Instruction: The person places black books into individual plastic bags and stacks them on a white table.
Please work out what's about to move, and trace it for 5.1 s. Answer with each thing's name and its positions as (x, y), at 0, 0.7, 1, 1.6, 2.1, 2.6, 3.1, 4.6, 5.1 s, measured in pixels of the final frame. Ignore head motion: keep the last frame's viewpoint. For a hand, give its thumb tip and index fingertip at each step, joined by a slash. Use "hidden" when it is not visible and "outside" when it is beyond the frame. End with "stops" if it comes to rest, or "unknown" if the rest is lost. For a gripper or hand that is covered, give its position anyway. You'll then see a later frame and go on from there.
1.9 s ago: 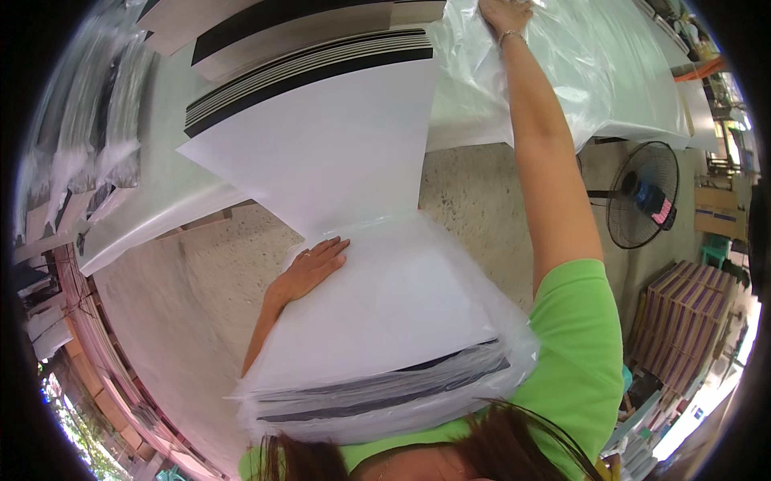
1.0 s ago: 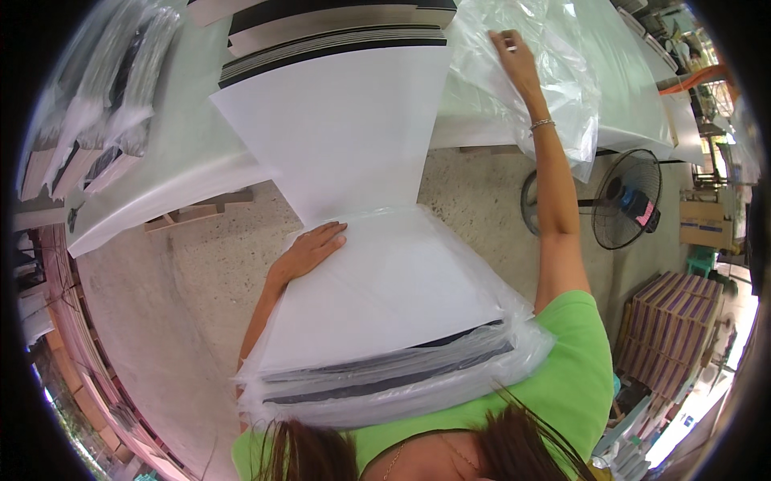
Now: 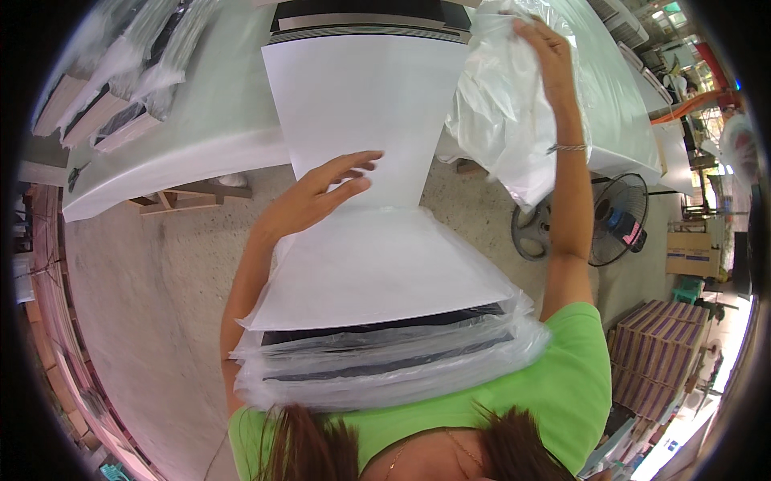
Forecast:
loose pile of clear plastic bags: (506, 108) (532, 134) (538, 131) (526, 116) (535, 116) (523, 115) (525, 117) (524, 79) (524, 79)
folded bundle of clear plastic bags: hidden (532, 15) (532, 15) (532, 15) (532, 15) (535, 14) (527, 4) (558, 57) (558, 57)
clear plastic bag: hidden hidden hidden (551, 120) (605, 209) (567, 130) (557, 80) (563, 184) (490, 180)
left hand: (368, 182)/(376, 156) (445, 172)/(455, 141) (460, 170)/(485, 133) (509, 132)/(519, 102) (524, 139)/(529, 117) (532, 128)/(530, 116) (526, 109)/(523, 98) (579, 131)/(546, 134) (500, 137)/(482, 143)
right hand: (518, 30)/(508, 31) (475, 77)/(484, 79) (489, 71)/(488, 81) (563, 119)/(550, 103) (631, 178)/(644, 177) (532, 45)/(550, 39) (563, 13)/(561, 3) (605, 136)/(586, 130) (560, 133)/(530, 86)

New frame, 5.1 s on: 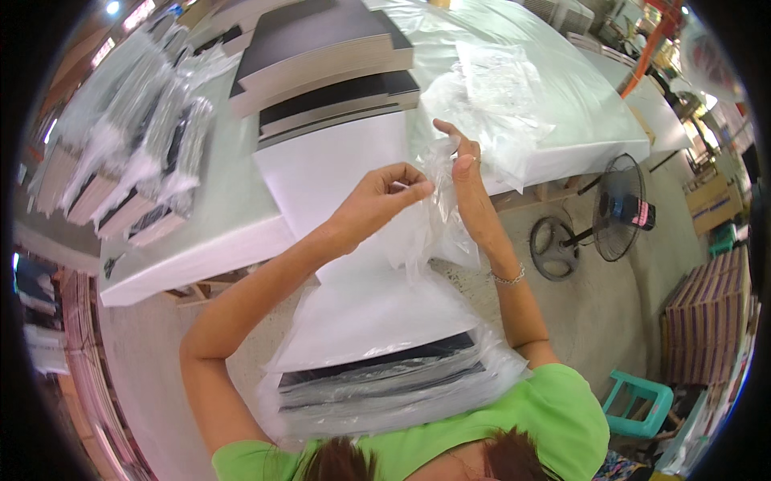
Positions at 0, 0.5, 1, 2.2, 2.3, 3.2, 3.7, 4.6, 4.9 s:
clear plastic bag: (436, 214) (364, 216) (370, 207) (287, 239) (311, 235) (369, 252) (361, 224) (311, 167) (316, 171)
black and white book board: (331, 180) (331, 180) (331, 180) (331, 180) (331, 180) (331, 180) (331, 180) (331, 180) (344, 205)
left hand: (429, 177)/(427, 187) (324, 208)/(329, 203) (332, 202)/(337, 206) (319, 230)/(325, 228) (308, 232)/(314, 230) (300, 278)/(334, 271) (298, 271)/(311, 252) (250, 197)/(252, 158) (253, 204)/(253, 155)
right hand: (469, 153)/(446, 125) (428, 147)/(413, 123) (444, 154)/(429, 136) (369, 212)/(365, 205) (391, 186)/(387, 182) (453, 153)/(418, 137) (475, 164)/(445, 158) (432, 141)/(419, 112) (435, 137)/(415, 112)

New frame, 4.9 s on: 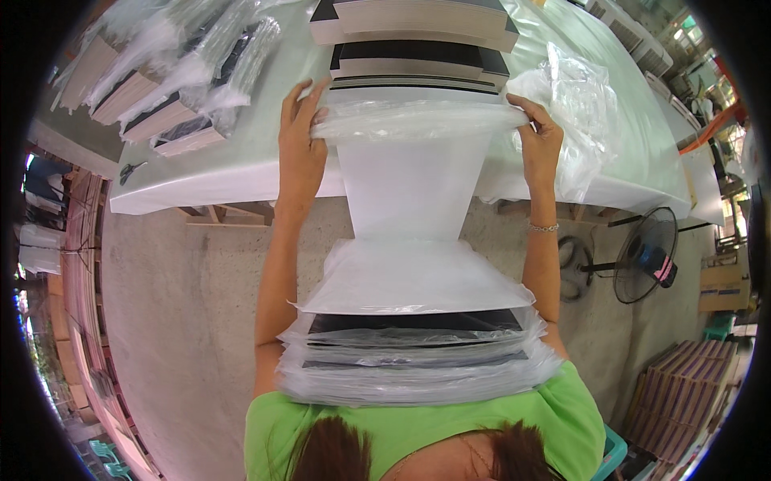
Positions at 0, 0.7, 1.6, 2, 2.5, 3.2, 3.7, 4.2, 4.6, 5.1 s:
clear plastic bag: (419, 123) (420, 152) (426, 294) (417, 290) stops
clear plastic bag: hidden hidden hidden (538, 119) (531, 114) (533, 124) (410, 147) (413, 153) (424, 164) (415, 176)
black and white book board: (412, 166) (418, 187) (423, 297) (417, 290) stops
left hand: (315, 137)/(333, 84) (309, 154)/(327, 117) (350, 242)/(354, 239) (342, 255)/(344, 251) (319, 261)/(320, 257) (413, 147)/(425, 135) (363, 147)/(348, 138) (357, 150)/(356, 140) (383, 140)/(385, 137) (416, 159)/(414, 166)
right hand: (521, 129)/(510, 97) (538, 147)/(521, 124) (515, 175)/(515, 171) (532, 117)/(539, 121) (525, 109)/(535, 113) (534, 60)/(529, 75) (450, 115)/(453, 82) (467, 129)/(468, 98) (466, 138)/(467, 110) (444, 162)/(436, 129)

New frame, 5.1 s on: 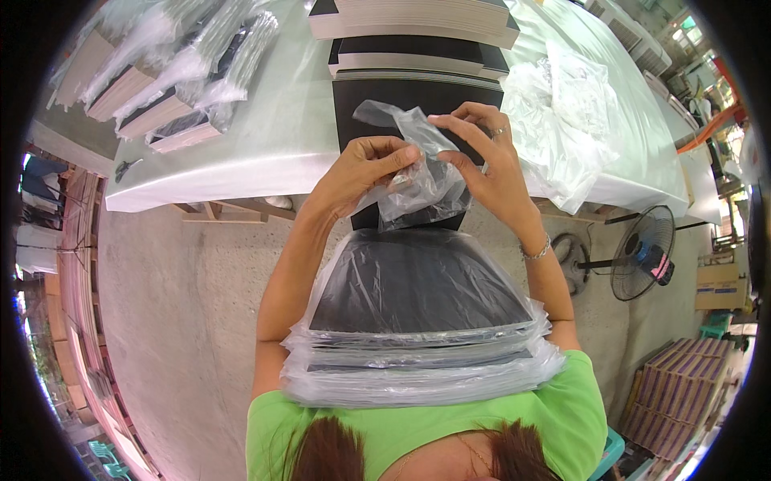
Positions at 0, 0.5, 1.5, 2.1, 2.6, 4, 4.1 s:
clear plastic bag: (416, 171) (396, 179) (413, 181) (435, 185) (411, 113) (417, 283) (417, 281)
black and white book board: (412, 126) (412, 126) (412, 126) (412, 126) (412, 126) (416, 284) (417, 284)
left hand: (417, 154)/(415, 161) (413, 174)/(416, 166) (328, 158)/(348, 153) (332, 200)/(350, 170) (313, 125)/(329, 83) (348, 237)/(350, 233) (348, 236)/(349, 232)
right hand: (446, 157)/(438, 123) (438, 177)/(443, 163) (533, 137)/(508, 129) (598, 196)/(558, 163) (514, 124)/(516, 107) (467, 229)/(467, 223) (473, 220)/(473, 216)

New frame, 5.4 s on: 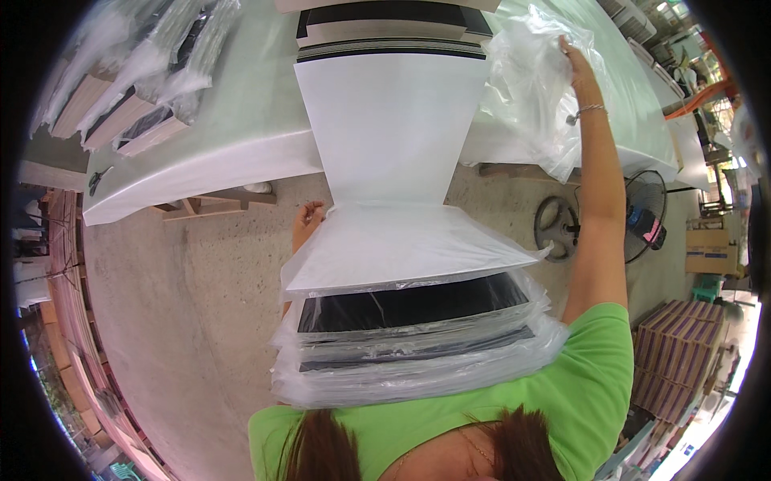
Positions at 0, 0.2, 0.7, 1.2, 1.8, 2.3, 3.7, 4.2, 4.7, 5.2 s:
loose pile of clear plastic bags: (532, 96) (547, 88) (524, 97) (528, 108) (548, 112) (533, 82) (565, 81) stops
clear plastic bag: (540, 72) (555, 67) (524, 78) (433, 92) (278, 162) (280, 190) (420, 127) (385, 153) (388, 147) (417, 141)
left hand: (322, 207)/(324, 203) (312, 187)/(315, 182) (382, 111)/(382, 95) (341, 115)/(348, 119) (234, 172)/(244, 161) (265, 192)/(274, 185) (375, 132)/(381, 142) (367, 123)/(384, 129) (347, 123)/(366, 132) (326, 127)/(343, 137)
right hand: (560, 35)/(551, 40) (599, 25)/(587, 29) (571, 19)/(551, 13) (507, 86)/(541, 79) (484, 88)/(496, 66) (487, 57)/(490, 38) (441, 126)/(466, 70) (404, 152)/(409, 118) (434, 126)/(437, 111) (528, 118)/(523, 94)

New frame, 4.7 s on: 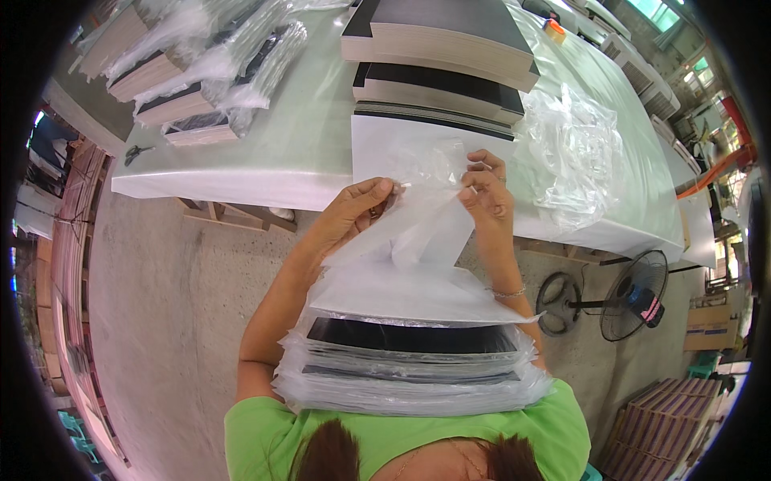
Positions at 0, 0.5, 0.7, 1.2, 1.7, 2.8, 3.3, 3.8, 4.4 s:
clear plastic bag: (416, 207) (440, 205) (430, 211) (458, 219) (450, 255) (445, 239) (410, 231) (413, 227) (442, 178)
left hand: (386, 179)/(400, 190) (367, 179)/(379, 190) (380, 188)/(388, 197) (318, 183)/(326, 184) (430, 236)/(419, 233) (393, 157)/(404, 169) (305, 155)/(339, 136) (294, 168)/(329, 150) (341, 149)/(357, 111)
right hand: (456, 195)/(461, 182) (537, 196)/(536, 174) (477, 197)/(482, 173) (597, 252)/(607, 244) (479, 244)/(487, 216) (512, 255)/(496, 243) (528, 250)/(496, 244) (525, 243)/(492, 240) (533, 174)/(535, 147)

